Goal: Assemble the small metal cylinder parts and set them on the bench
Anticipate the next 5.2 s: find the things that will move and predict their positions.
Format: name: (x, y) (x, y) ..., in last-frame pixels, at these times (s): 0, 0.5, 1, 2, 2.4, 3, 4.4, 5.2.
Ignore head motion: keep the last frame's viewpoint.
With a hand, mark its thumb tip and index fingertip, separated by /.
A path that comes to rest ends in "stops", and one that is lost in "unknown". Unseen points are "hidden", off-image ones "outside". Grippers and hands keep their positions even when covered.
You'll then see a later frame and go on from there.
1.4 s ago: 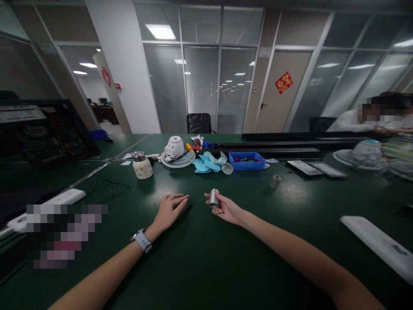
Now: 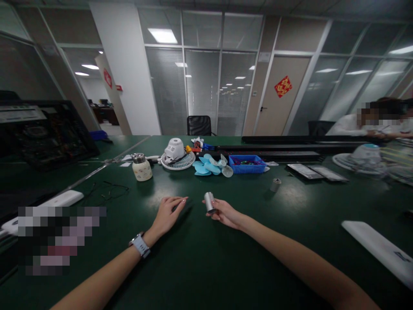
silver metal cylinder: (210, 203) (210, 202) (211, 202) (212, 202) (212, 201) (209, 202) (275, 194) (275, 194)
small dark screw: hidden hidden hidden (186, 211) (186, 211) (186, 211) (186, 211) (261, 184)
left hand: (185, 202)/(188, 199) (185, 202)/(188, 199) (185, 203)/(189, 200) (183, 202)/(181, 189) stops
right hand: (209, 201)/(203, 201) (210, 199)/(202, 202) (212, 197)/(202, 199) (213, 198)/(203, 198) (215, 195)/(204, 197) (208, 203)/(203, 195) (228, 206)/(227, 192) (261, 185)/(262, 183)

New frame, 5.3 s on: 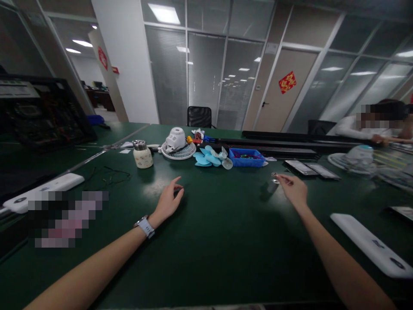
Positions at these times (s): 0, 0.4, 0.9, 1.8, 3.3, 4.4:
silver metal cylinder: (275, 178) (275, 178) (253, 183) (199, 197) (213, 197) (216, 203)
left hand: (184, 189)/(181, 177) (183, 190)/(181, 178) (183, 190)/(181, 178) (194, 196)/(193, 184) (188, 191)/(186, 184) (180, 190)/(183, 187)
right hand: (278, 175)/(278, 175) (277, 179)/(278, 179) (269, 174)/(275, 173) (193, 207)/(189, 186) (208, 204)/(209, 195) (209, 209)/(211, 201)

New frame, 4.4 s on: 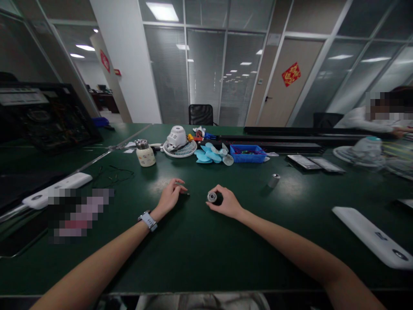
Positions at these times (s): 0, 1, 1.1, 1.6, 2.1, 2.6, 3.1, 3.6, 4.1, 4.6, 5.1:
left hand: (180, 187)/(183, 183) (179, 191)/(185, 188) (179, 191)/(185, 188) (179, 191)/(186, 189) (179, 191)/(186, 189) stops

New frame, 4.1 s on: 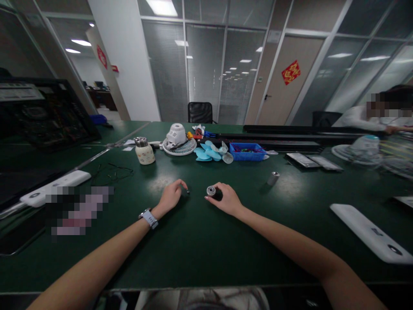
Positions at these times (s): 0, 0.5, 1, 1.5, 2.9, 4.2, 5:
silver metal cylinder: (213, 192) (212, 190) (213, 190) (213, 191) (262, 163) (262, 169) (262, 169)
small dark screw: (188, 192) (188, 192) (188, 192) (188, 192) (188, 192) (200, 183) (262, 160)
left hand: (179, 189)/(186, 189) (179, 189)/(186, 189) (179, 190)/(186, 190) (182, 185)/(182, 191) (180, 186)/(182, 195) (177, 185)/(176, 194) (180, 186)/(177, 194)
right hand: (207, 198)/(211, 191) (208, 197)/(209, 187) (208, 197)/(209, 187) (208, 197)/(209, 187) (257, 166)/(261, 162) (203, 184)/(198, 179) (264, 161)/(261, 160)

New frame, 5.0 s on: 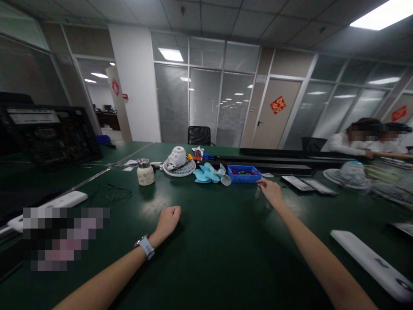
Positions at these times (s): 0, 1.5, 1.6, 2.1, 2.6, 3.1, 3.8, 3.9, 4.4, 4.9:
silver metal cylinder: hidden (270, 201) (256, 200) (198, 219) (198, 220) (202, 220) (216, 211) (219, 210) (219, 216) (220, 213)
left hand: (179, 209)/(175, 218) (179, 210)/(176, 219) (180, 209)/(179, 219) (196, 216)/(199, 209) (198, 213)/(197, 206) (188, 215)/(186, 207) (190, 220)/(187, 208) stops
right hand: (260, 184)/(258, 183) (262, 201)/(265, 197) (250, 202)/(253, 195) (192, 228)/(192, 217) (194, 228)/(194, 218) (197, 224)/(199, 214) (216, 202)/(213, 202) (218, 201)/(214, 201) (216, 203)/(211, 207) (220, 200)/(211, 205)

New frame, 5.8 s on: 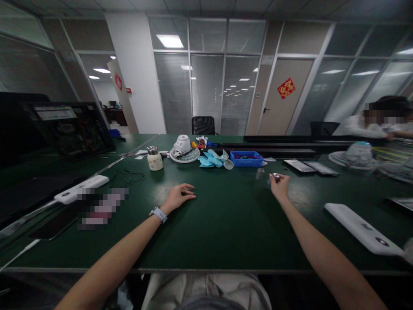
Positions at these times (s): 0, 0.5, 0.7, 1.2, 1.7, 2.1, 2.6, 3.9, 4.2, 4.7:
small dark screw: hidden hidden (190, 196) (188, 196) (186, 197) (255, 173) (268, 175) hidden hidden hidden
left hand: (195, 197)/(194, 189) (195, 196)/(193, 188) (186, 181)/(187, 184) (185, 181)/(186, 185) (183, 181)/(184, 185) (183, 182)/(184, 185) stops
right hand: (269, 174)/(278, 175) (261, 177)/(274, 171) (212, 192)/(211, 184) (185, 199)/(183, 192) (191, 197)/(184, 198) (258, 177)/(252, 176) (272, 175)/(266, 175) (268, 175)/(265, 174) (267, 176)/(265, 172) (260, 170)/(265, 164)

